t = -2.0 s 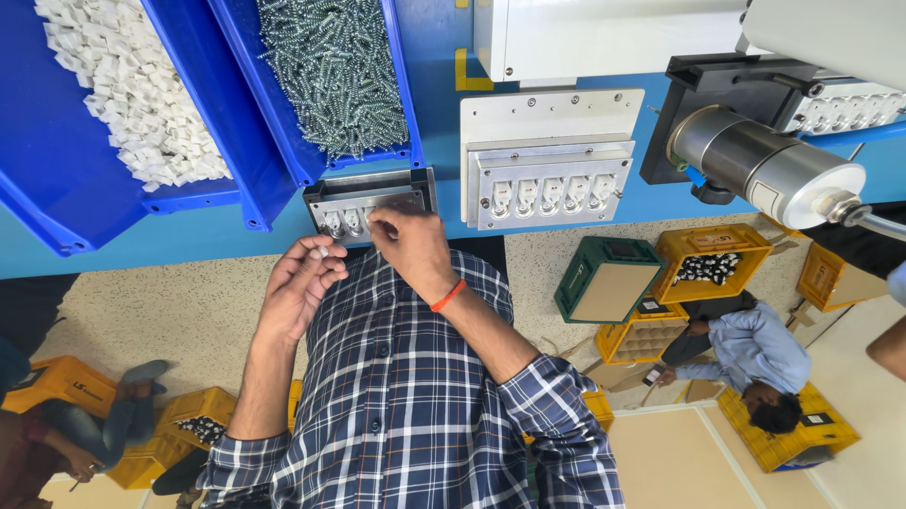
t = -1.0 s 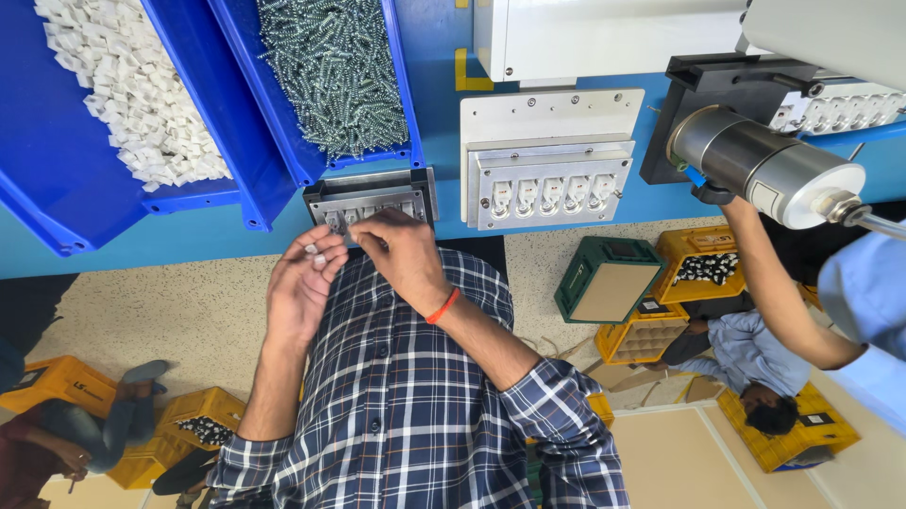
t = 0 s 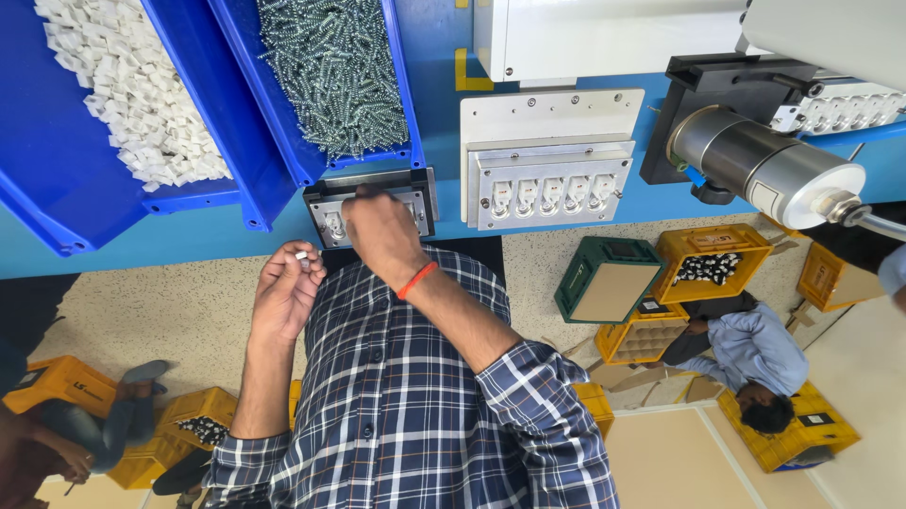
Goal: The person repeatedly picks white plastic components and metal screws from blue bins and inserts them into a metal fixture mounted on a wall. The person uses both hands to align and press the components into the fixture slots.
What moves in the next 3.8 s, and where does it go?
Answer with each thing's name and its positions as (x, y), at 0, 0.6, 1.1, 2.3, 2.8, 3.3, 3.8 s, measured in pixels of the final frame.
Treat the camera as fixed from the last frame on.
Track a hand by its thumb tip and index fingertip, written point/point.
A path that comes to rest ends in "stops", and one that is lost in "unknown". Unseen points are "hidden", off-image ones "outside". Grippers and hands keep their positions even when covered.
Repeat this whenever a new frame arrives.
white and black plastic component: hidden hidden hidden hidden (295, 243) (351, 227) (290, 260)
left hand: (290, 254)/(307, 249) (303, 258)/(319, 253) (183, 225)/(128, 187) (338, 239)/(320, 216) (307, 260)/(295, 229) (357, 238)/(347, 220) (258, 246)/(290, 231)
right hand: (351, 219)/(350, 222) (320, 265)/(311, 255) (340, 235)/(326, 224) (335, 222)/(330, 221) (351, 242)/(350, 226) (406, 235)/(407, 215) (324, 282)/(310, 264)

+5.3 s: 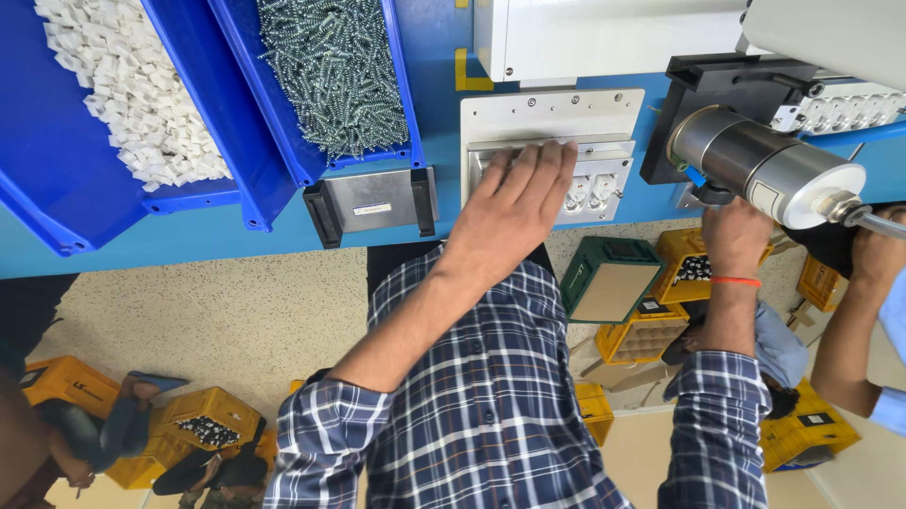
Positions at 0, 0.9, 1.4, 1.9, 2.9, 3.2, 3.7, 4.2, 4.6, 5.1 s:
metal five-slot fixture plate: (555, 194) (380, 220) (379, 221) (376, 221) (365, 225) stops
metal five-slot fixture plate: hidden (660, 230) (549, 210) (552, 201) stops
blue bin of metal screws: (328, 82) (328, 82) (328, 82) (328, 82) (328, 82) (328, 82) (328, 82) (350, 75) stops
left hand: (545, 200)/(564, 149) (382, 250)/(376, 195) (387, 246)/(376, 189) (388, 250)/(371, 188) (387, 246)/(373, 184) (391, 245)/(370, 182) (379, 200)/(344, 169) (334, 204)/(354, 157) (353, 200)/(336, 165) (357, 208)/(331, 174)
right hand: (705, 210)/(722, 206) (644, 249)/(689, 202) (538, 234)/(528, 173) (530, 231)/(529, 158) (788, 134)/(815, 125) (636, 192)/(641, 185) (456, 269)/(444, 249) (388, 222)/(374, 185) (361, 194)/(365, 154) (362, 202)/(366, 160)

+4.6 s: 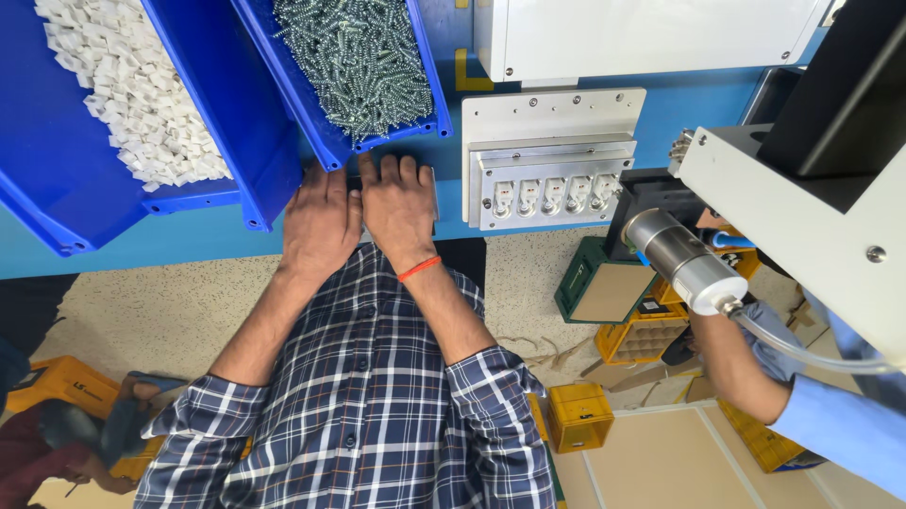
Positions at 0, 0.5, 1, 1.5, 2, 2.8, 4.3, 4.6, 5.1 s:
left hand: (354, 195)/(336, 160) (358, 203)/(332, 169) (361, 211)/(322, 169) (345, 211)/(325, 170) (297, 224)/(315, 180) (272, 204)/(272, 195) (351, 247)/(349, 234) (354, 252)/(360, 234) (340, 200)/(338, 148)
right hand: (362, 189)/(366, 148) (363, 197)/(367, 154) (359, 186)/(392, 163) (425, 185)/(445, 164) (473, 187)/(474, 183) (422, 233)/(422, 224) (395, 242)/(397, 230) (391, 231)/(389, 218) (374, 143)/(369, 118)

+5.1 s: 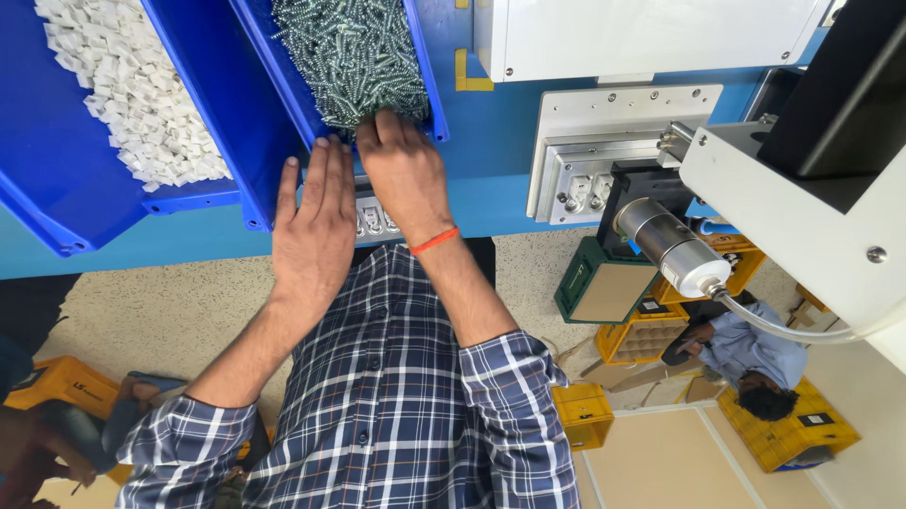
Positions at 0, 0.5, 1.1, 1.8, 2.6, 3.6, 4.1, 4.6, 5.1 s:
bunch of metal screws: hidden (379, 169) (371, 255) (341, 256) (289, 260) (296, 253) (292, 257) (335, 261) (307, 263)
left hand: (341, 200)/(338, 148) (351, 218)/(324, 166) (357, 258)/(366, 236) (336, 246)/(344, 246) (284, 255)/(294, 253) (292, 254)/(299, 245) (290, 258)/(295, 253) (340, 264)/(346, 257) (305, 264)/(311, 246)
right hand: (374, 143)/(369, 118) (379, 188)/(379, 175) (389, 263)/(382, 254) (413, 215)/(395, 188) (468, 170)/(466, 146) (393, 248)/(391, 236) (372, 229)/(368, 219) (348, 276)/(343, 264) (359, 238)/(355, 226)

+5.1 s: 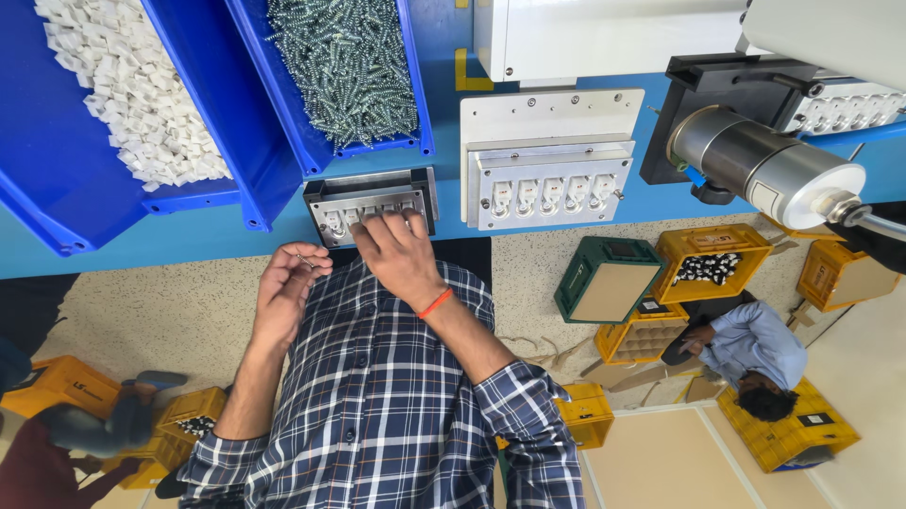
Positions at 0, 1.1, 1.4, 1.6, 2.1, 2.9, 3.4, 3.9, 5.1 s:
bunch of small white plastic parts: hidden hidden hidden hidden (185, 107) (186, 270) (262, 312) (298, 279) (156, 194)
left hand: (309, 265)/(314, 248) (300, 255)/(284, 235) (239, 242)/(229, 236) (217, 189)/(208, 178) (180, 116)/(180, 106) (173, 255)/(205, 230) (244, 303)/(276, 258) (292, 261)/(304, 256) (134, 189)/(133, 157)
right hand: (362, 240)/(358, 228) (338, 253)/(333, 241) (340, 233)/(337, 227) (330, 233)/(333, 222) (397, 264)/(394, 254) (303, 330)/(302, 293) (289, 318)/(276, 297) (429, 239)/(425, 224) (412, 228)/(411, 213)

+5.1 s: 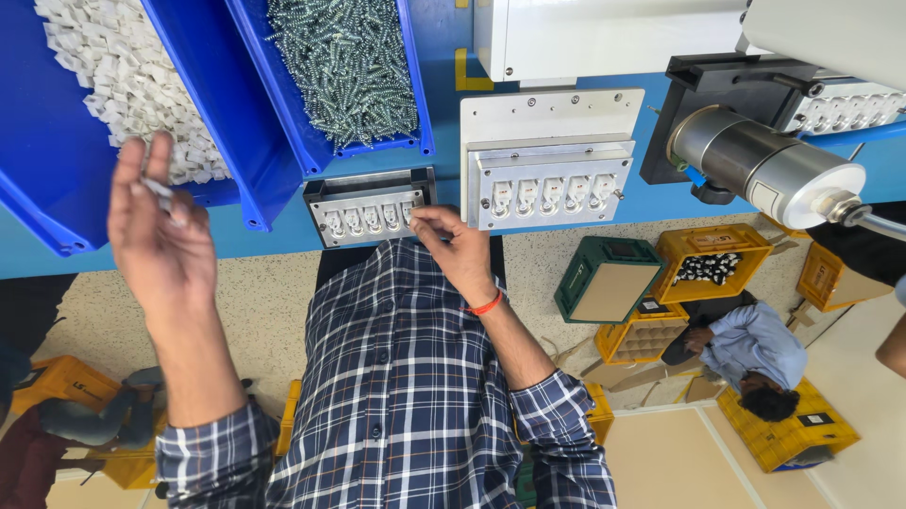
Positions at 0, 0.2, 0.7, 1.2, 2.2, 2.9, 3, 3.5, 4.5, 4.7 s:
bunch of small white plastic parts: (160, 192) (152, 187) (256, 262) (315, 275) (323, 274) (308, 263) (305, 264) (319, 262) (320, 271) (313, 271)
left hand: (138, 187)/(138, 155) (125, 171)/(130, 149) (238, 249)/(252, 246) (308, 268)/(318, 261) (334, 269)/(349, 262) (314, 257)/(326, 245) (315, 258)/(323, 246) (316, 261)/(327, 252) (317, 255)/(334, 242) (307, 255)/(322, 245)
right hand: (415, 227)/(413, 213) (413, 221)/(411, 209) (410, 220)/(408, 206) (411, 220)/(408, 211) (353, 289)/(345, 276) (396, 229)/(393, 219) (393, 227)/(390, 218) (394, 216)/(387, 214) (375, 230)/(367, 220) (371, 225)/(366, 215)

